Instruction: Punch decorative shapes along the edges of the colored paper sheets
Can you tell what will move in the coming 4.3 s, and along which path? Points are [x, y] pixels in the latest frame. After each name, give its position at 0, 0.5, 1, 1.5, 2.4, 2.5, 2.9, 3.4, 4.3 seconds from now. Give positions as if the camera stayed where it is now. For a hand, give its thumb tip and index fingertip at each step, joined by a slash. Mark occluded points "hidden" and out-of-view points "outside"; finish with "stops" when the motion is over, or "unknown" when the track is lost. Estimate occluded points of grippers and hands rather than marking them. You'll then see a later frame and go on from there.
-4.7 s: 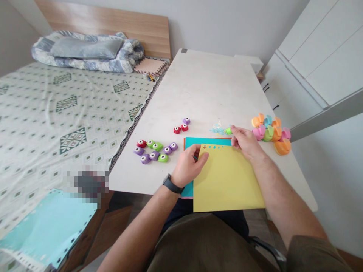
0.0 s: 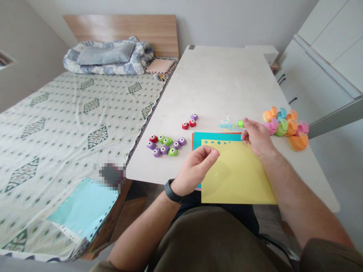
left hand: [218, 152]/[217, 158] [239, 151]/[233, 156] [260, 144]/[252, 153] [259, 150]/[253, 154] [258, 154]/[252, 155] [260, 154]/[252, 155] [224, 145]/[220, 143] [208, 143]/[203, 141] [206, 149]/[202, 140]

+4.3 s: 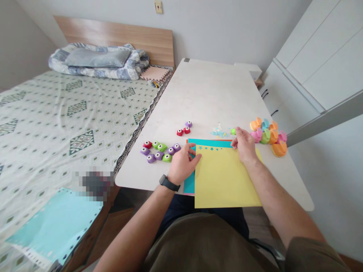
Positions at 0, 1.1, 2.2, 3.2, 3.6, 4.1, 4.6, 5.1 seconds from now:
small green craft punch: [234, 131] [267, 152] [268, 147] stops
small red craft punch: [187, 130] [187, 130] [187, 130] [212, 133] [225, 140] [227, 143] stops
left hand: [200, 155]/[197, 146] [199, 154]/[197, 152] stops
right hand: [238, 128]/[233, 131] [271, 152]/[269, 148] [203, 132]/[203, 127] [210, 137]/[212, 129] [223, 148]/[221, 138] [227, 149]/[223, 139] stops

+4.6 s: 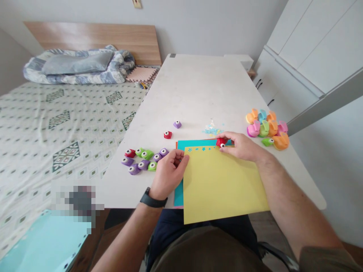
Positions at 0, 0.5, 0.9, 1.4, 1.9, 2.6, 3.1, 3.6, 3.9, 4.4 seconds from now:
right hand: [222, 148]/[216, 138] [221, 149]/[216, 140] [221, 149]/[216, 139] [221, 148]/[216, 138] [221, 149]/[215, 139] [220, 149]/[215, 141] [220, 152]/[213, 144] [220, 152]/[214, 143] [220, 152]/[215, 146] [220, 154]/[217, 150]

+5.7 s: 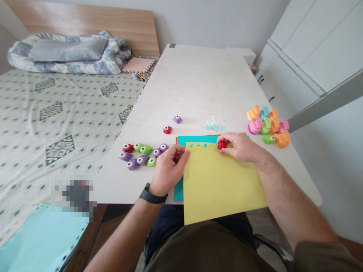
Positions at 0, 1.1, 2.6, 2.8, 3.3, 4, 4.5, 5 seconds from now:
left hand: [189, 153]/[187, 155] [229, 157]/[220, 145] [228, 156]/[222, 146] [227, 157]/[221, 145] [218, 151]/[218, 140] [215, 147]/[216, 142] stops
right hand: [221, 151]/[220, 148] [224, 151]/[220, 148] [222, 150]/[216, 146] [222, 150]/[217, 147] [223, 149]/[216, 142] [221, 145]/[216, 141] [219, 143]/[216, 141] [219, 141]/[217, 142]

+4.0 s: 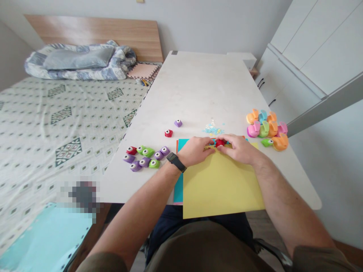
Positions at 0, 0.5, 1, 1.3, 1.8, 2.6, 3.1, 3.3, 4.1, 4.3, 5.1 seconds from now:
right hand: [219, 148]/[215, 144] [218, 146]/[214, 144] [218, 144]/[215, 145] [218, 145]/[215, 146] [217, 145]/[215, 145] [217, 145]/[213, 142] [218, 143]/[214, 146] [218, 143]/[214, 145] [222, 142]/[218, 142] [223, 139]/[220, 138] [221, 136]/[219, 137]

